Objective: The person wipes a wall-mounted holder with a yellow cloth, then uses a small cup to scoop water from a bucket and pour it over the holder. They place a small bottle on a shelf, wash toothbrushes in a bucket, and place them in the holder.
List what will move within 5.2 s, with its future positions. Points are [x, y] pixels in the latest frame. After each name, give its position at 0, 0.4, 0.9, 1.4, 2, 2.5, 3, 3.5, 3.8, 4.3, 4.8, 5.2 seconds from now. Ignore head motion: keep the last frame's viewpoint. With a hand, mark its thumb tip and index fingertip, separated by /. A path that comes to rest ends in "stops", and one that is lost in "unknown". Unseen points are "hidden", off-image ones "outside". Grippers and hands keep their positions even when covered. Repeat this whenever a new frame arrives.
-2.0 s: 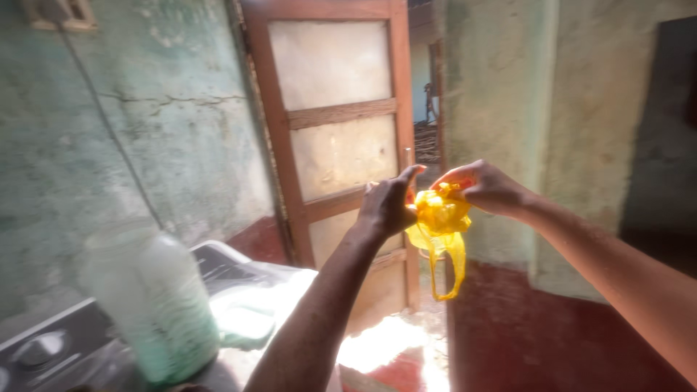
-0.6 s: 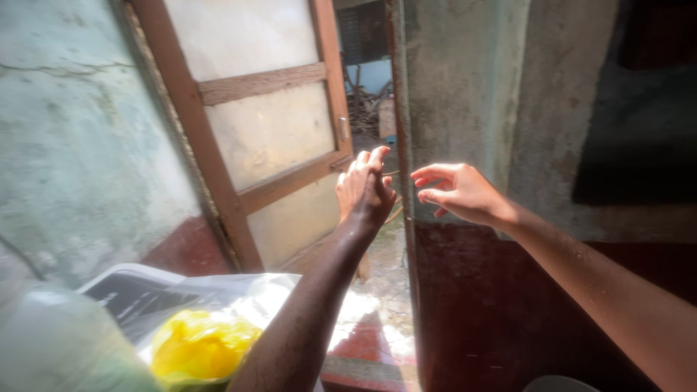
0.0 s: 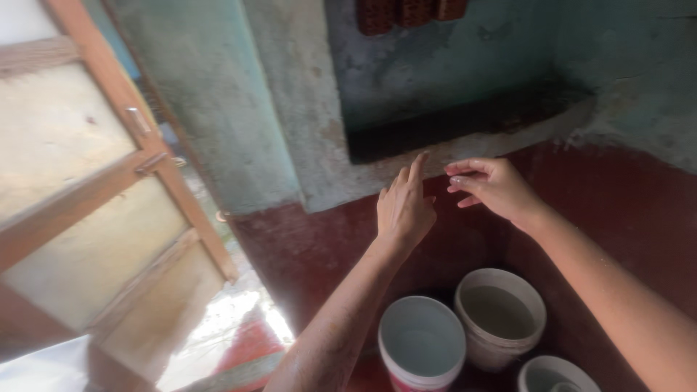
small white printed plastic cup: [565, 388] [565, 388] [565, 388] [565, 388] [565, 388] [565, 388] outside outside outside [640, 342] [666, 228] [615, 115]
left hand: [429, 202]/[421, 154] [522, 262]/[517, 227] [575, 314]/[574, 289] [591, 352]/[592, 332] [574, 379]/[575, 362] [554, 373]/[563, 365] [534, 370]/[546, 364] [534, 379]/[545, 374] [555, 370]/[565, 366] [558, 252]/[574, 247] [507, 140]/[513, 138] [436, 25]/[443, 12]
right hand: [456, 180]/[448, 167] [561, 242]/[551, 237] [631, 323]/[619, 320] [640, 384]/[633, 379] outside outside outside outside outside [636, 351]/[635, 341] [664, 221]/[648, 204] [608, 86]/[591, 77]

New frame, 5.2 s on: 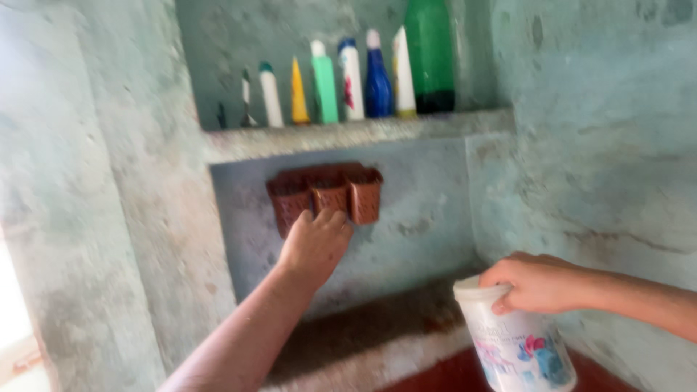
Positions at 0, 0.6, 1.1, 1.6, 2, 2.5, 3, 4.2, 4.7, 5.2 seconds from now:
small white printed plastic cup: [515, 338] [367, 209] [370, 219] [414, 223] [394, 230] [376, 247] [352, 251] outside outside outside
left hand: [333, 244]/[339, 232] [301, 212]/[305, 199] [294, 214]/[299, 203] [313, 217]/[322, 205] [326, 221]/[336, 203] [302, 211]/[306, 186] [290, 241]/[295, 218] [540, 387]/[544, 369] outside outside
right hand: [496, 312]/[482, 296] [339, 179]/[335, 179] [345, 191]/[341, 191] [389, 198]/[389, 195] [372, 205]/[372, 201] [350, 218]/[347, 216] [335, 223]/[331, 221] outside outside outside

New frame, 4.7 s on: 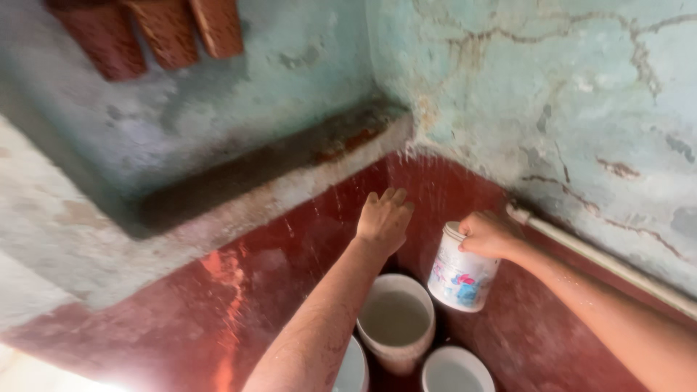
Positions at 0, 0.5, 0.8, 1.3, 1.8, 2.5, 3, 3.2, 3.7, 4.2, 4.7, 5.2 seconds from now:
small white printed plastic cup: [464, 268] [458, 338] [464, 377] [459, 378] [453, 378] [452, 386] outside outside [459, 391] stops
left hand: [397, 224]/[404, 211] [412, 301]/[421, 290] [408, 334]/[415, 325] [416, 347]/[423, 341] [419, 355]/[423, 348] [407, 359]/[412, 353] [401, 379]/[407, 368] [396, 387]/[402, 379] outside outside outside outside
right hand: [463, 248]/[464, 242] [465, 326]/[465, 322] [471, 367]/[473, 363] [463, 372]/[470, 368] [459, 374]/[462, 370] [461, 383]/[458, 380] [451, 382]/[451, 372] outside/[443, 383] outside/[423, 391] outside outside outside

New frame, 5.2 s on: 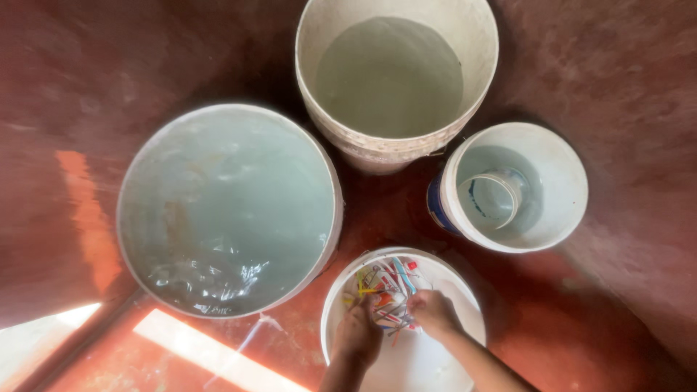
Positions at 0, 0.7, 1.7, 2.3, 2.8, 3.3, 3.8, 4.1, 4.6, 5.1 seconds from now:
small bottle with red cap and yellow label: [384, 299] [414, 264] [431, 324] [557, 229] hidden hidden hidden hidden hidden hidden
left hand: [367, 317]/[376, 298] [401, 265]/[405, 252] [377, 338]/[379, 315] [372, 282]/[397, 229] [417, 144]/[388, 39] unknown
right hand: [413, 313]/[409, 307] [418, 259]/[421, 260] [440, 331]/[451, 313] [529, 229]/[544, 179] [628, 39]/outside unknown

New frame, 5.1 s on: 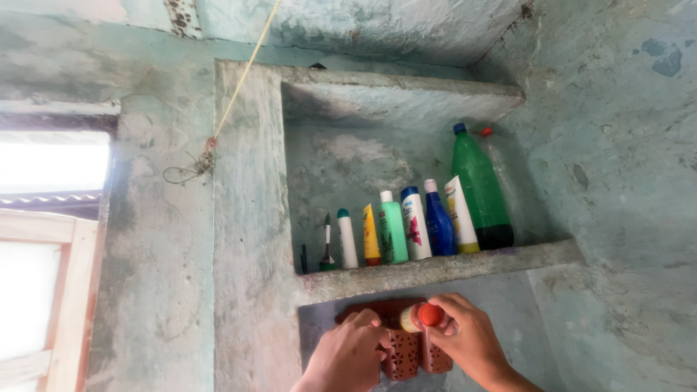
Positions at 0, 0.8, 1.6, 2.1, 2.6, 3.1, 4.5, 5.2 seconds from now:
small bottle with red cap and yellow label: [420, 317] [396, 306] [274, 229] [266, 240] [280, 233] [308, 224] [321, 229] [296, 234]
left hand: [375, 356]/[385, 351] [360, 322]/[363, 322] [275, 230]/[287, 229] [277, 227]/[285, 226] [285, 228]/[290, 223] [319, 222]/[318, 223] [310, 241]/[305, 215] [310, 210]/[312, 200]
right hand: [428, 327]/[427, 297] [403, 318]/[407, 300] [305, 203]/[315, 207] [293, 222]/[299, 213] [306, 236]/[312, 208] [336, 227]/[347, 194] [343, 228]/[354, 200] [314, 235]/[329, 218]

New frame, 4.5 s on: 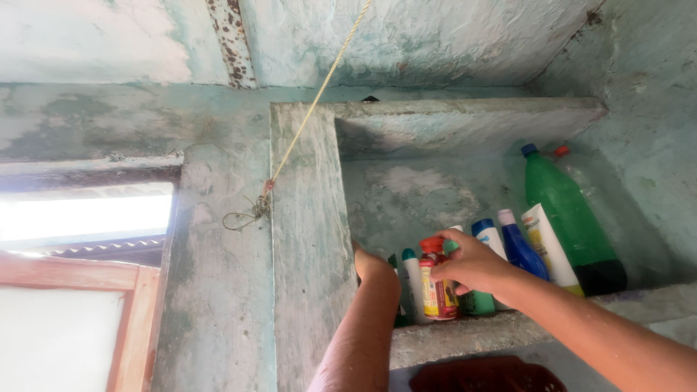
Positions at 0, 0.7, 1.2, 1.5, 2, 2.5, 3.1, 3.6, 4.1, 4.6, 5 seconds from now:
small bottle with red cap and yellow label: [437, 281] [396, 288] [383, 302] [390, 305] stops
left hand: [382, 290]/[372, 259] [380, 253]/[379, 242] [389, 260]/[394, 227] [385, 275]/[385, 250] [388, 268]/[386, 246] [387, 261]/[383, 247] [385, 263]/[384, 255] [387, 266]/[385, 257] [387, 262]/[386, 251] [381, 241]/[382, 231] [419, 215]/[429, 209]
right hand: [428, 273]/[432, 239] [389, 283]/[402, 262] [379, 296]/[387, 266] [390, 270]/[403, 274] [392, 279]/[407, 290] [408, 282]/[411, 290] [406, 283]/[409, 286] [402, 285]/[406, 289] [401, 286]/[406, 289] [430, 256]/[432, 262] [488, 241]/[484, 241]

